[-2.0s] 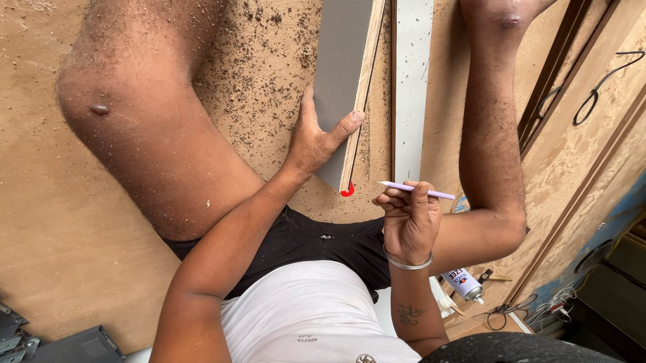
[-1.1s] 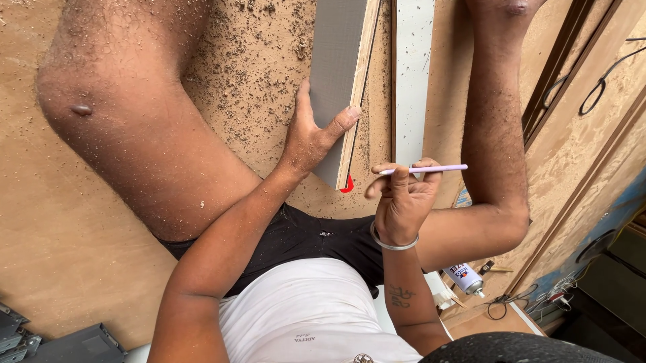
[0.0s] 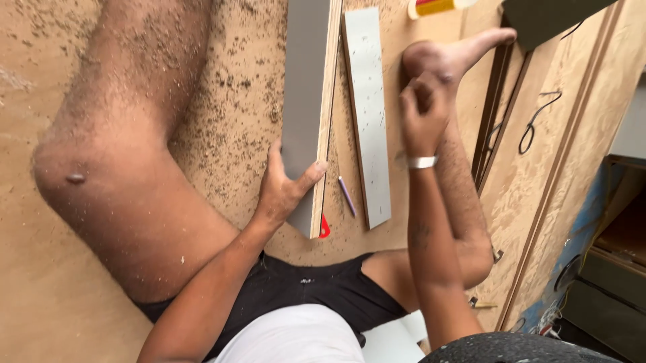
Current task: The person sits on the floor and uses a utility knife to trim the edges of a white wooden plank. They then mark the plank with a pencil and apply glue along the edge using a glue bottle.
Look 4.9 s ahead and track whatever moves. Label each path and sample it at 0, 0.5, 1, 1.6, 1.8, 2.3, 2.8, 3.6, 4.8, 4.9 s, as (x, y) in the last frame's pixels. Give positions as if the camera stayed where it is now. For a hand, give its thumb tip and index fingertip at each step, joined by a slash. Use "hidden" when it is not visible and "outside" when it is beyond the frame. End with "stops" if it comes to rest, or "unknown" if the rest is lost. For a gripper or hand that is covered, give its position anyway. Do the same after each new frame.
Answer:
grey laminated plywood plank: (310, 106) (314, 97) (309, 115) (307, 125) (297, 125) (292, 111) (307, 116) stops
glue bottle with yellow and red label: (440, 5) outside (399, 193) (419, 245) (409, 239) (405, 240) (404, 240) (354, 262) (342, 247) (347, 257)
small white glue cap: hidden hidden (427, 125) (390, 167) (402, 158) (429, 163) (352, 176) (312, 220) (342, 223) (345, 236)
left hand: (323, 170)/(285, 137) (325, 168)/(283, 131) (314, 157)/(280, 139) (301, 154)/(291, 150) (288, 155)/(279, 137) (291, 183)/(272, 133) (324, 175)/(309, 141) (330, 244)/(336, 240) (355, 238)/(375, 232) (356, 249)/(376, 250)
right hand: (409, 89)/(433, 76) outside (411, 197)/(419, 189) (418, 281)/(433, 223) (416, 241)/(399, 221) (374, 231)/(406, 227) (391, 256)/(398, 222) (400, 283)/(359, 236) (341, 243)/(328, 215) (349, 251)/(324, 220)

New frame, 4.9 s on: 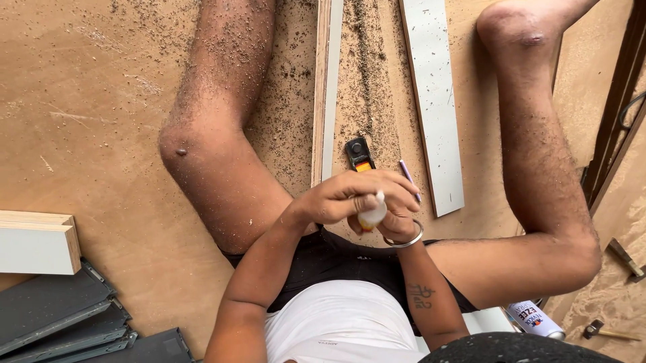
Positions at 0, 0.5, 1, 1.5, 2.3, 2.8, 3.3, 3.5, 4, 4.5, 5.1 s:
grey laminated plywood plank: (327, 81) (327, 81) (327, 81) (327, 81) (327, 81) (327, 81) (327, 81) (327, 81) (327, 81) (327, 81) (344, 77)
glue bottle with yellow and red label: (371, 212) (373, 185) (360, 203) (364, 201) (362, 187) (365, 188) (371, 181) (425, 166) (431, 163) (435, 163) (417, 186)
small white glue cap: (380, 197) (363, 169) (347, 198) (352, 194) (346, 177) (345, 184) (333, 167) (360, 172) (358, 192) (357, 207) (357, 207)
left hand: (380, 205)/(401, 207) (374, 171)/(381, 172) (367, 190)/(373, 203) (371, 195)/(389, 192) (363, 182)/(366, 175) (366, 197)/(373, 185) (348, 174)/(336, 166) (367, 180)/(364, 174) (344, 217)/(339, 217) (324, 162)/(289, 132) (337, 187)/(321, 155)
right hand: (389, 215)/(367, 184) (359, 190)/(376, 171) (355, 222)/(345, 210) (357, 220)/(350, 190) (344, 206)/(349, 172) (345, 205)/(354, 175) (355, 194)/(367, 174) (406, 173)/(419, 158) (420, 165)/(432, 150) (426, 176)/(443, 172) (386, 203)/(432, 174)

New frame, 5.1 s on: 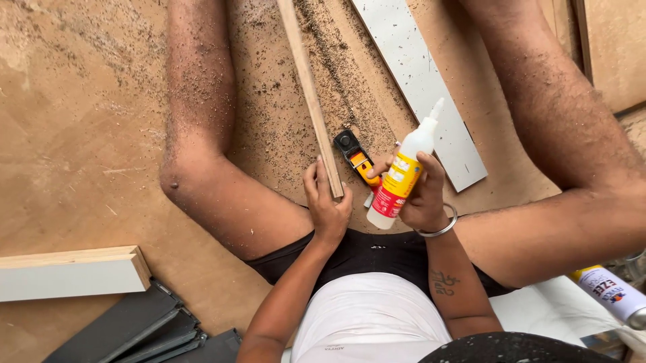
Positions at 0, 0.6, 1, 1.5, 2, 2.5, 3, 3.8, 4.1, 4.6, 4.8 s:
grey laminated plywood plank: (306, 86) (310, 99) (312, 95) (309, 100) (314, 100) (314, 102) (312, 106) (316, 108) stops
glue bottle with yellow and red label: (403, 173) (437, 194) (412, 171) (413, 143) (412, 135) (408, 133) (407, 130) (405, 133) (404, 136) (404, 141) (405, 144)
left hand: (346, 186)/(320, 158) (351, 182)/(321, 151) (374, 188)/(323, 149) (340, 175)/(326, 150) (343, 172)/(331, 150) (344, 172)/(332, 150) (344, 169)/(332, 150) (350, 169)/(334, 150) stops
right hand: (379, 196)/(411, 160) (414, 202)/(437, 163) (379, 165)/(400, 142) (381, 138)/(403, 121) (379, 130)/(402, 113) (377, 128)/(400, 110) (377, 127)/(397, 110) (376, 129)/(396, 115) (375, 133)/(397, 118) (375, 139)/(399, 122) (376, 141)/(399, 123)

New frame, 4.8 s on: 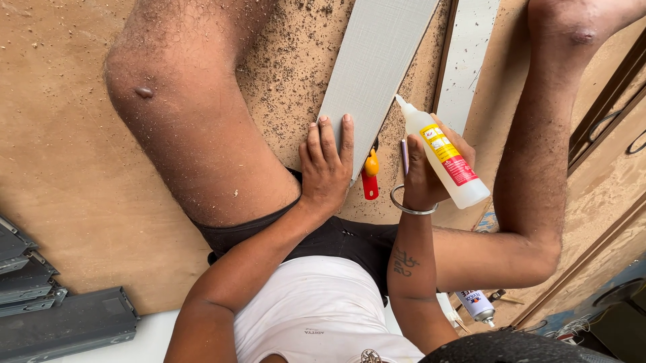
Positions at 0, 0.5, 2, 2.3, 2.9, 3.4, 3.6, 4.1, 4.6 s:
glue bottle with yellow and red label: (445, 154) (449, 148) (437, 167) (436, 169) (429, 180) (431, 180) (425, 186) (425, 189) (421, 195)
right hand: (412, 136)/(448, 130) (416, 129)/(451, 124) (402, 149)/(438, 142) (400, 152)/(436, 144) (394, 162)/(427, 153) (397, 162)/(433, 155) (393, 168)/(426, 160) (391, 171)/(423, 166) (389, 178)/(421, 172)

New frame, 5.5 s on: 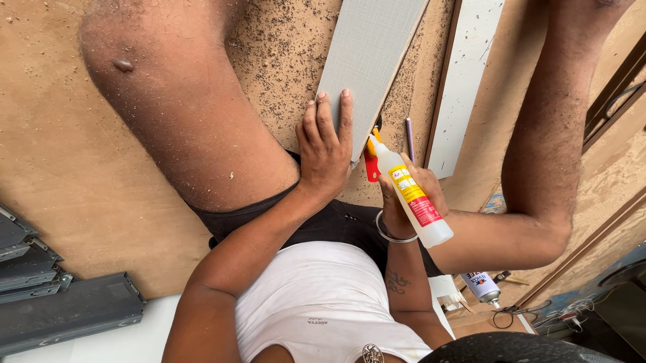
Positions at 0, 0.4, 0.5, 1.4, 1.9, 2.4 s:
glue bottle with yellow and red label: (413, 195) (420, 182) (421, 182) (413, 198) (406, 210) (405, 214)
right hand: (380, 177)/(411, 167) (386, 164)/(419, 154) (388, 163)/(421, 154) (383, 181)/(411, 169) (376, 195)/(402, 186) (372, 199)/(401, 191)

